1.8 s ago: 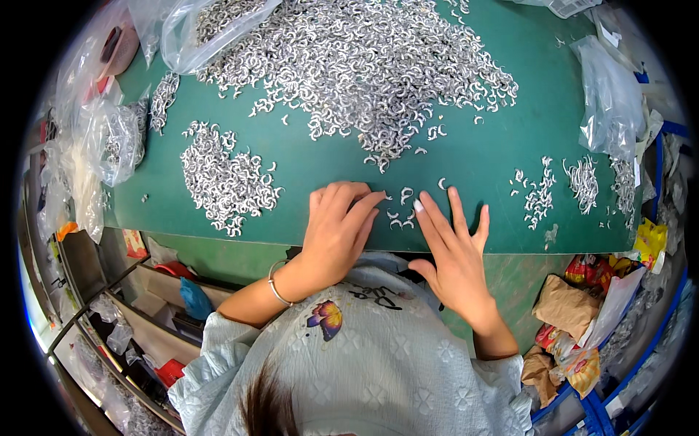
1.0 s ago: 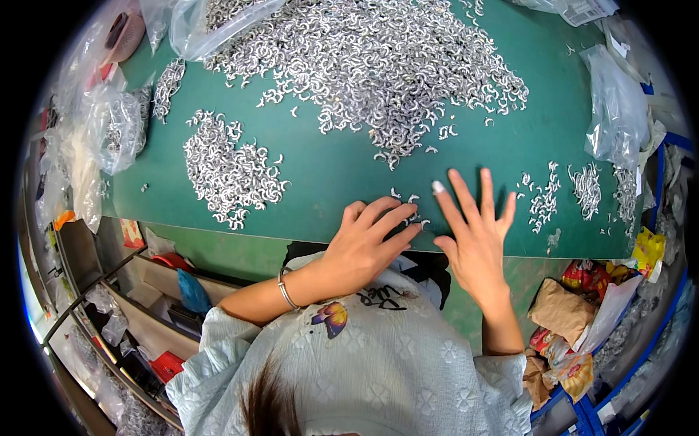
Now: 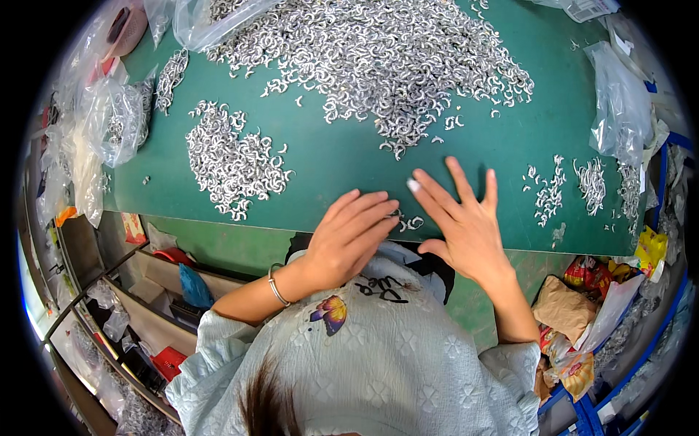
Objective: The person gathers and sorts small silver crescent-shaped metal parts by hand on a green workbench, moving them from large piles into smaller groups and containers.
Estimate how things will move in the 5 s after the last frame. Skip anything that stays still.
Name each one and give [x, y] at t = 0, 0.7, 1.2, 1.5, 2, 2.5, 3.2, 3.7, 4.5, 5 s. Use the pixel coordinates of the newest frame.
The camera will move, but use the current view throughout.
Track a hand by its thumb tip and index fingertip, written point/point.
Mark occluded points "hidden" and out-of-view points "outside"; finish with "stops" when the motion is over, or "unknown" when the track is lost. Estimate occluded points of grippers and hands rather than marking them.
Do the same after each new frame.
small bunch of silver crescent parts: [402, 220] [350, 189] [321, 175] stops
left hand: [377, 235]/[393, 219] [345, 222]/[370, 196] [365, 246]/[389, 233] [375, 235]/[396, 208] [370, 231]/[390, 202] [362, 226]/[383, 197] [370, 231]/[395, 206] [364, 211]/[377, 185] [384, 198]/[391, 180] [391, 247]/[408, 221]
right hand: [419, 248]/[417, 185] [455, 172]/[479, 118] [401, 200]/[396, 145] [430, 229]/[431, 177] [426, 243]/[429, 192] [420, 268]/[428, 216] [422, 252]/[440, 193] [420, 258]/[433, 201] [393, 274]/[400, 213] [419, 235]/[425, 184]

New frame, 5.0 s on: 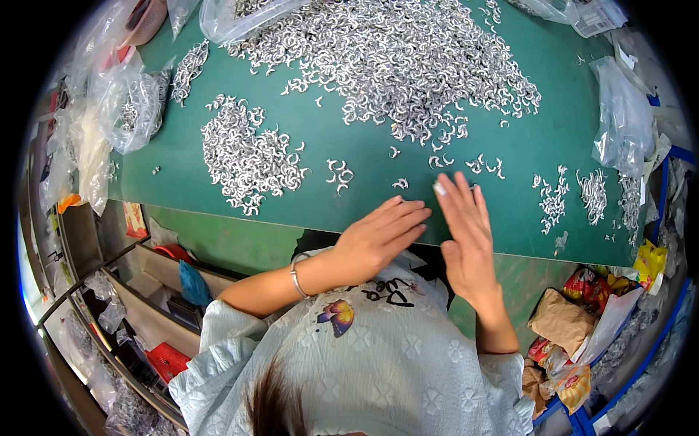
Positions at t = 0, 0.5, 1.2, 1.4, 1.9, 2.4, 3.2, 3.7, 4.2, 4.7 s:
small bunch of silver crescent parts: [340, 174] [327, 166] [327, 175] stops
left hand: [401, 249]/[419, 224] [337, 206]/[348, 191] [411, 209]/[446, 177] [409, 212]/[437, 178] [403, 225]/[430, 199] [413, 238]/[437, 212] [433, 202]/[474, 174] [433, 231]/[461, 206] [417, 234]/[444, 211] [408, 218]/[433, 202]
right hand: [430, 237]/[438, 187] [439, 261]/[470, 209] [427, 258]/[454, 198] [443, 249]/[474, 192] [456, 231]/[483, 180] [456, 244]/[480, 191] [459, 253]/[485, 202] [466, 246]/[488, 202] stops

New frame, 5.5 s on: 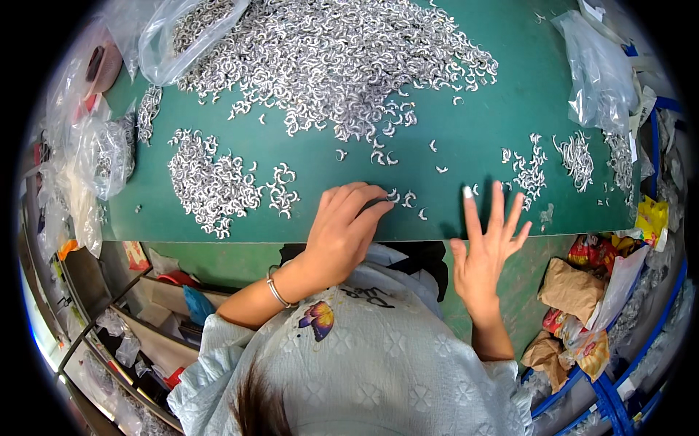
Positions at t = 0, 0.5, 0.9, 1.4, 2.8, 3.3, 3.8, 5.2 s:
left hand: [372, 217]/[389, 203] [380, 212]/[384, 191] [377, 208]/[384, 191] [384, 218]/[401, 197] [337, 217]/[346, 198] [346, 203]/[359, 168] [356, 222]/[384, 191] [348, 209]/[366, 178]
right hand: [439, 237]/[458, 194] [414, 239]/[420, 188] [411, 248]/[411, 202] [443, 225]/[452, 180] [400, 196]/[414, 133] [415, 231]/[413, 175] [403, 219]/[401, 166] [403, 228]/[403, 175]

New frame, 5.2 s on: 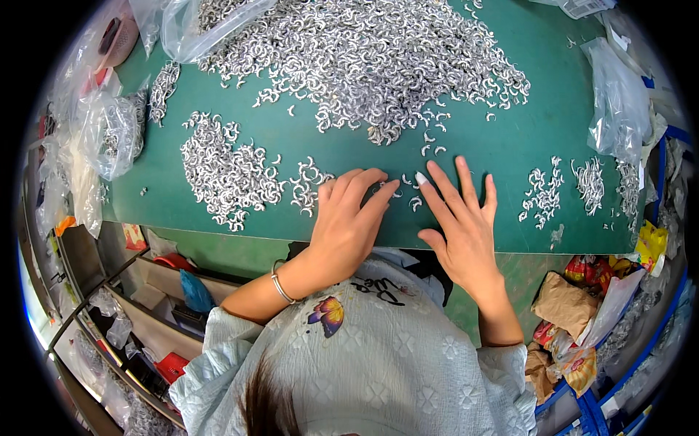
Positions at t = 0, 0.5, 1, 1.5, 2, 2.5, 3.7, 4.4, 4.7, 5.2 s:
left hand: [370, 213]/[393, 184] [368, 214]/[384, 186] [360, 211]/[366, 187] [369, 201]/[371, 186] [372, 221]/[381, 205] [370, 228]/[385, 203] [349, 198]/[351, 183] [396, 217]/[413, 194] [394, 209]/[401, 192] [396, 202]/[403, 178]
right hand: [422, 236]/[429, 184] [429, 256]/[440, 202] [394, 274]/[401, 213] [407, 251]/[415, 196] [410, 258]/[414, 206] [404, 275]/[413, 219] [440, 207]/[467, 151] [426, 237]/[441, 180] [432, 221]/[438, 164] [422, 247]/[433, 194]

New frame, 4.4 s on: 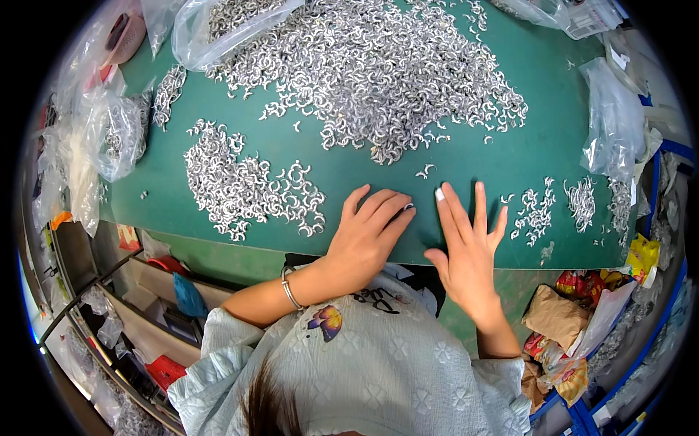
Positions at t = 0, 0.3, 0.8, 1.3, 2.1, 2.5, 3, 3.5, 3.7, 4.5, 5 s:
medium pile of silver crescent parts: [232, 182] [232, 182] [232, 182] [232, 182] [232, 182] [232, 182] [232, 182] [232, 182] [232, 182] [220, 179] [212, 174]
left hand: [394, 232]/[411, 211] [392, 224]/[400, 209] [394, 217]/[402, 195] [406, 219]/[417, 194] [418, 219]/[431, 200] [398, 228]/[412, 213] [329, 209]/[337, 197] [375, 162]/[381, 118] [394, 200]/[414, 157] [301, 200]/[302, 182] [266, 187]/[259, 171]
right hand: [421, 251]/[438, 198] [428, 236]/[436, 183] [417, 261]/[430, 211] [425, 252]/[441, 201] [426, 260]/[439, 216] [433, 245]/[455, 195] [461, 224]/[503, 181] [397, 173]/[401, 122] [426, 201]/[432, 156] [367, 232]/[360, 187] [330, 215]/[317, 168]

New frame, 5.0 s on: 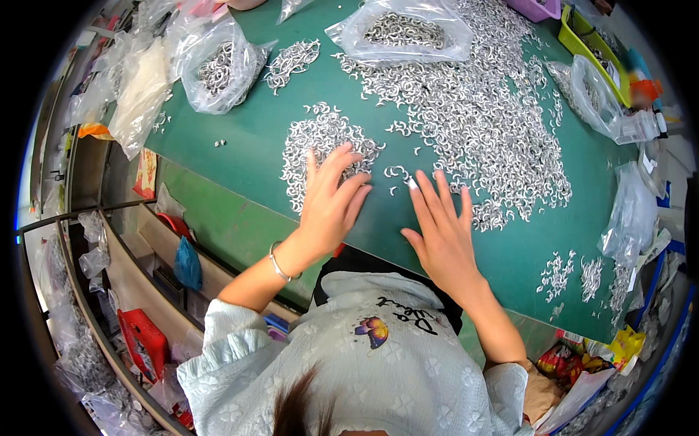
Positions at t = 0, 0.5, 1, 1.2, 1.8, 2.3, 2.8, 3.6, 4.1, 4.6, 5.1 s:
medium pile of silver crescent parts: [325, 156] [332, 153] [326, 143] [321, 141] stops
left hand: [360, 188]/[365, 173] [354, 202]/[311, 143] [351, 197]/[310, 132] [359, 194]/[319, 126] [367, 187]/[368, 167] [361, 184]/[361, 168] [359, 181]/[366, 164] [469, 183]/[490, 154] [502, 151]/[523, 137] [476, 165]/[509, 155] [437, 235]/[477, 224]
right hand: [407, 233]/[416, 191] [354, 234]/[375, 183] [359, 186]/[381, 140] [352, 177]/[364, 134] [401, 152]/[388, 123] [394, 147]/[384, 123] [446, 250]/[456, 210] [480, 208]/[483, 179] [505, 183]/[515, 156] [476, 221]/[491, 187] [474, 266]/[493, 228]

